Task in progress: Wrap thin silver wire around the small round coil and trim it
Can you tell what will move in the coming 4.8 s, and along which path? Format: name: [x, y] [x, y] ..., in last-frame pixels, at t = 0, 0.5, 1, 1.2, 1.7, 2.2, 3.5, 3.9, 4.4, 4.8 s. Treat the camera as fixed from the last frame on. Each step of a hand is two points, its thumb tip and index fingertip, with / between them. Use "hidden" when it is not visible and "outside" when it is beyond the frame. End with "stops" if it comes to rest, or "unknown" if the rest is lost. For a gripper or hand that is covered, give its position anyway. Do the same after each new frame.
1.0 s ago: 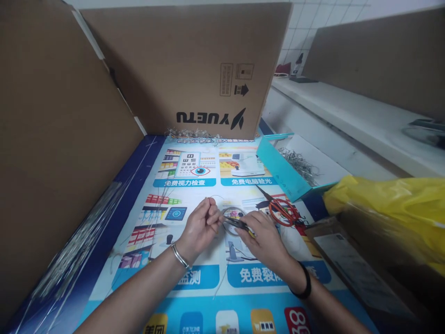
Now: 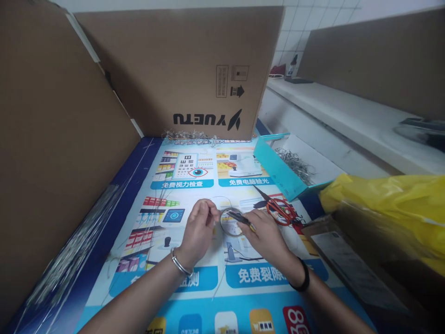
yellow-handled pliers: [243, 220] [246, 216] [246, 215] [247, 216] [245, 220] [240, 224] [250, 220] [254, 217] [260, 211] [259, 211]
left hand: [207, 202]/[213, 208] [219, 214]/[227, 218] [228, 224]/[236, 230] [227, 223]/[235, 228] [221, 217]/[230, 220] [211, 203]/[213, 207] [210, 202]/[213, 204] [228, 214]/[234, 219] [228, 215]/[231, 225] [222, 212]/[223, 225]
right hand: [241, 222]/[242, 222] [244, 218]/[246, 218] [245, 218]/[247, 220] [245, 218]/[246, 222] [241, 222]/[241, 227] [237, 227]/[237, 224] [244, 223]/[248, 225] [245, 225]/[246, 225] [250, 217]/[251, 219] [248, 218]/[249, 220]

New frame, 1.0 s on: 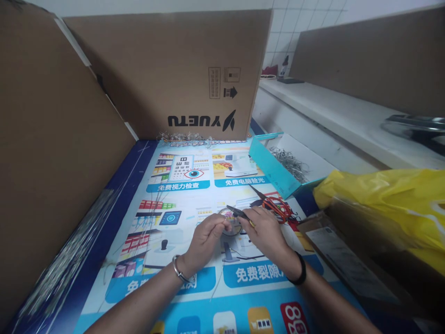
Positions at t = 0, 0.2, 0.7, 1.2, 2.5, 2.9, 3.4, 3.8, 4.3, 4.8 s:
yellow-handled pliers: [242, 214] [243, 215] [241, 219] [236, 224] [246, 219] [249, 216] [255, 210] [254, 210] [250, 212] [256, 209]
left hand: [223, 224]/[232, 230] [222, 223]/[230, 228] [216, 218]/[226, 220] [206, 204]/[208, 208] [206, 203]/[209, 204] [224, 214]/[230, 219] [223, 215]/[227, 225] [218, 212]/[219, 225] [219, 212]/[220, 226] [225, 217]/[225, 225]
right hand: [241, 217]/[243, 220] [241, 217]/[243, 222] [237, 221]/[238, 226] [233, 226]/[234, 224] [240, 223]/[244, 224] [241, 224]/[242, 224] [246, 216]/[247, 218] [244, 217]/[245, 219] [241, 219]/[242, 221] [246, 215]/[247, 216]

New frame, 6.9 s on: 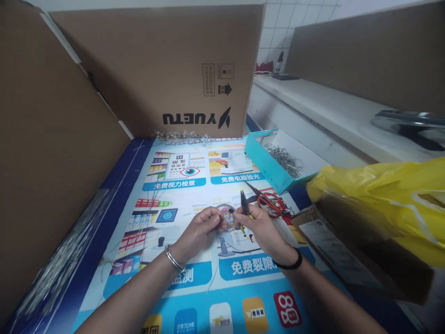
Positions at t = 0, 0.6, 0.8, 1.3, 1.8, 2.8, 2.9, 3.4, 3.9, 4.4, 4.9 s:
yellow-handled pliers: [245, 207] [245, 207] [241, 210] [243, 207] [238, 214] [239, 218] [234, 216] [234, 218] [231, 225] stops
left hand: [221, 215]/[222, 220] [221, 213]/[223, 220] [219, 212]/[221, 219] [216, 209]/[217, 216] [219, 211]/[221, 222] [212, 207]/[212, 214] [212, 208]/[212, 215] [214, 212]/[216, 219] [217, 217]/[219, 223] [218, 219]/[219, 225] [220, 221]/[220, 228]
right hand: [235, 214]/[237, 218] [235, 214]/[237, 216] [233, 219]/[234, 220] [235, 215]/[235, 219] [229, 223]/[232, 227] [233, 220]/[237, 226] [233, 221]/[236, 221] [232, 223]/[241, 220] [230, 230]/[237, 226] [230, 231]/[236, 227] [230, 235]/[237, 232]

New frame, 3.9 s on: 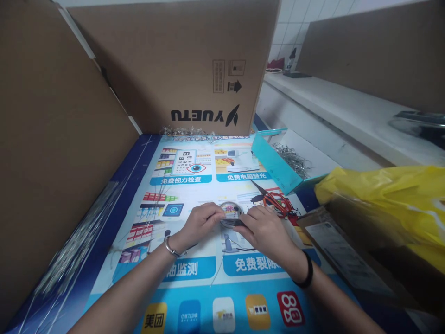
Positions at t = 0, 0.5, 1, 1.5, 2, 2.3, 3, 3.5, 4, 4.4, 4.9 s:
yellow-handled pliers: [236, 223] [236, 223] [235, 226] [241, 213] [237, 217] [238, 219] [240, 213] [251, 208] [277, 216] [269, 215] [270, 218]
thin silver wire piece: hidden hidden hidden hidden hidden hidden [206, 199] [187, 207] [195, 214] [202, 223] [202, 223]
left hand: [223, 214]/[225, 220] [225, 215]/[225, 222] [226, 218]/[226, 224] [214, 198]/[214, 206] [215, 199]/[215, 207] [217, 200]/[217, 208] [203, 193]/[204, 198] [195, 216]/[196, 194] [199, 213]/[201, 199] [201, 214]/[198, 199] [201, 210]/[199, 197]
right hand: [236, 227]/[242, 224] [235, 228]/[242, 225] [235, 232]/[242, 229] [240, 217]/[245, 219] [236, 220]/[239, 221] [235, 222]/[240, 224] [239, 218]/[244, 221] [250, 212]/[252, 215] [272, 219]/[272, 220] [271, 220]/[273, 217] [274, 223]/[276, 215]

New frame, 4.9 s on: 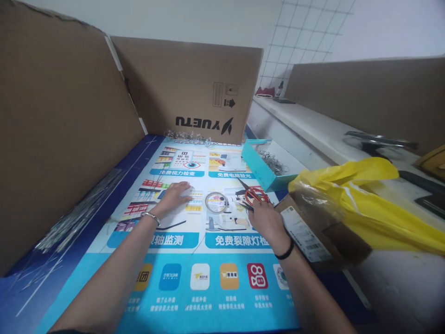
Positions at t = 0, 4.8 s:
black smartphone: [432, 205] outside
right hand: [252, 211]/[255, 205] outside

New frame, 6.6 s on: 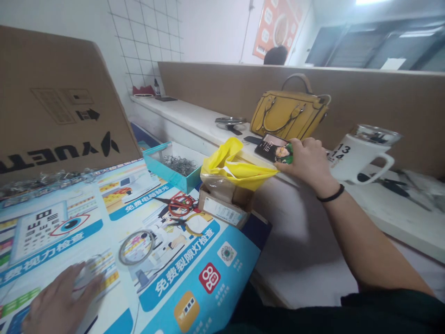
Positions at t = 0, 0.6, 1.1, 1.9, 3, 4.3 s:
black smartphone: [275, 151] [279, 145] [212, 214] [222, 232] stops
right hand: [276, 162]/[292, 147] [276, 159]/[292, 142] [209, 225]/[209, 193] [236, 225]/[224, 220] [220, 256]/[224, 220] [209, 267]/[230, 217]

